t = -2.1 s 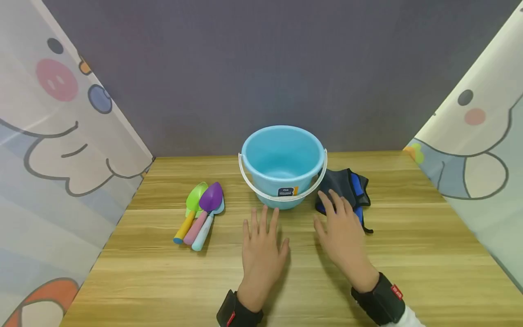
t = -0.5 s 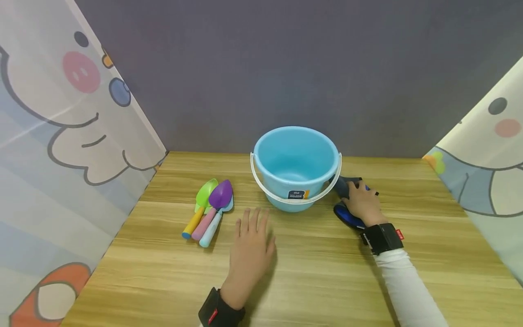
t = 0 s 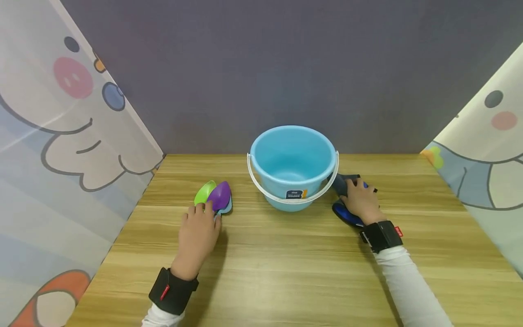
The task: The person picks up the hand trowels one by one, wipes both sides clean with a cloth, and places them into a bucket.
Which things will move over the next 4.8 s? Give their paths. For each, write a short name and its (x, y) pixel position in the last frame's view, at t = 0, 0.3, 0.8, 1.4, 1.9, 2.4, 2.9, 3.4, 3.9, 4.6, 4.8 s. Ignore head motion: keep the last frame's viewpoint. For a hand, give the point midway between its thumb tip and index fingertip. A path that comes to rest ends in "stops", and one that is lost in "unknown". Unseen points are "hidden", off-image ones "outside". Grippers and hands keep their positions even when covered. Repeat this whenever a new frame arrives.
purple trowel with pink handle: (215, 206) (215, 206) (214, 206) (214, 207) (214, 205) (212, 201) (221, 185) (242, 178) (275, 172) (287, 166) (285, 165)
left hand: (211, 215) (205, 220) (203, 220) (203, 220) (203, 220) (202, 215) (210, 199) (232, 192) (263, 187) (275, 183) (272, 183)

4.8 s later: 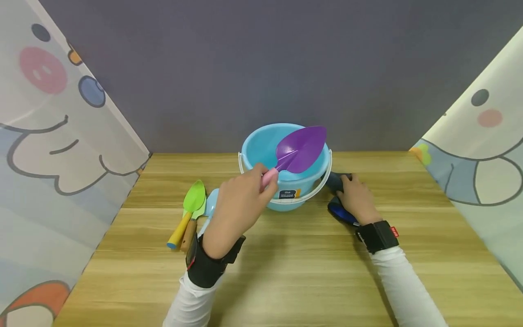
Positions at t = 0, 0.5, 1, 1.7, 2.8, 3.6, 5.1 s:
purple trowel with pink handle: (281, 165) (280, 164) (278, 163) (281, 142) (292, 141) (281, 179) (283, 164)
dark gray and blue cloth: (343, 193) (358, 176) (358, 154) (300, 167) (306, 170) (312, 171) (338, 156)
left hand: (268, 184) (266, 183) (265, 181) (269, 181) (276, 193) (278, 186) (270, 171)
right hand: (342, 186) (364, 165) (362, 146) (291, 178) (301, 174) (309, 169) (339, 146)

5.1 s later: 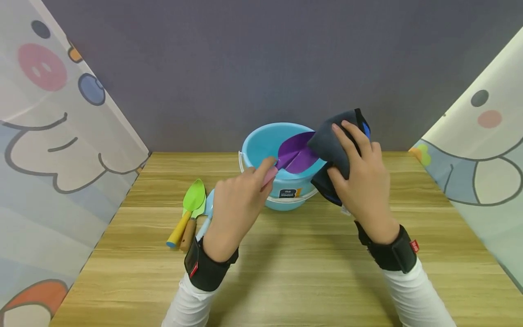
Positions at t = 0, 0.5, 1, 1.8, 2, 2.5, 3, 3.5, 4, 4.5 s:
purple trowel with pink handle: (284, 163) (280, 159) (277, 156) (279, 148) (279, 148) (281, 151) (285, 154) (287, 159) stops
dark gray and blue cloth: (339, 154) (354, 147) (336, 157) (294, 176) (294, 176) (305, 169) (310, 168) (318, 165) (337, 157) (349, 151)
right hand: (340, 144) (357, 140) (335, 155) (289, 181) (290, 179) (302, 169) (308, 165) (321, 157) (340, 147) (352, 143)

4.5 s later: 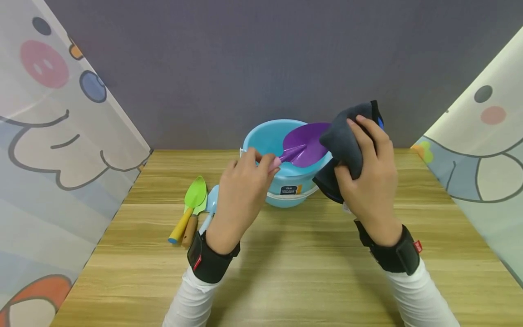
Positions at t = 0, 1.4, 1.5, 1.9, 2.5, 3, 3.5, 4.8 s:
purple trowel with pink handle: (287, 156) (299, 133) (298, 133) (314, 121) (336, 125) (342, 125) (284, 175) (304, 169)
dark gray and blue cloth: (350, 148) (309, 165) (309, 165) (307, 165) (310, 165) (315, 166) (319, 165) (333, 159)
left hand: (275, 164) (285, 169) (286, 170) (288, 176) (286, 181) stops
right hand: (353, 140) (303, 173) (302, 173) (299, 172) (302, 169) (306, 168) (314, 166) (337, 156)

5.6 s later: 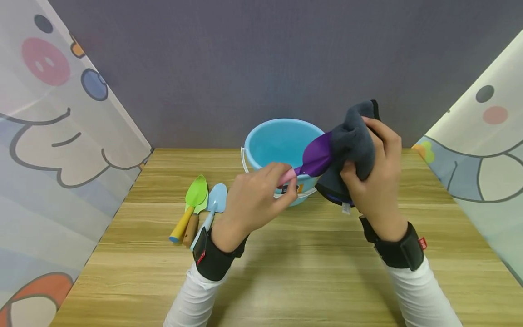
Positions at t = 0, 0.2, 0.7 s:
dark gray and blue cloth: (351, 151) (353, 149) (364, 144)
right hand: (358, 143) (362, 141) (373, 132)

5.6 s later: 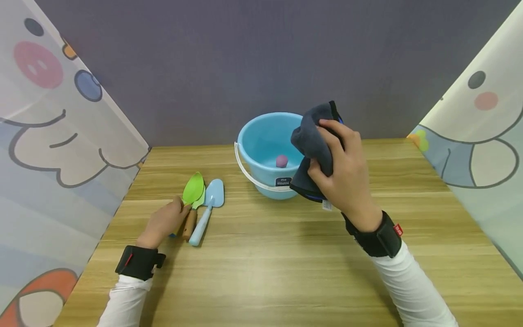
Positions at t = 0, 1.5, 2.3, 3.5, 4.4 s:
dark gray and blue cloth: (315, 151) (311, 152) (311, 152) (310, 154) (302, 150)
green trowel with yellow handle: (188, 204) (188, 186) (207, 176) (285, 141) (302, 109)
left hand: (180, 214) (179, 196) (200, 186) (278, 156) (285, 161)
right hand: (318, 142) (314, 144) (313, 145) (312, 156) (299, 152)

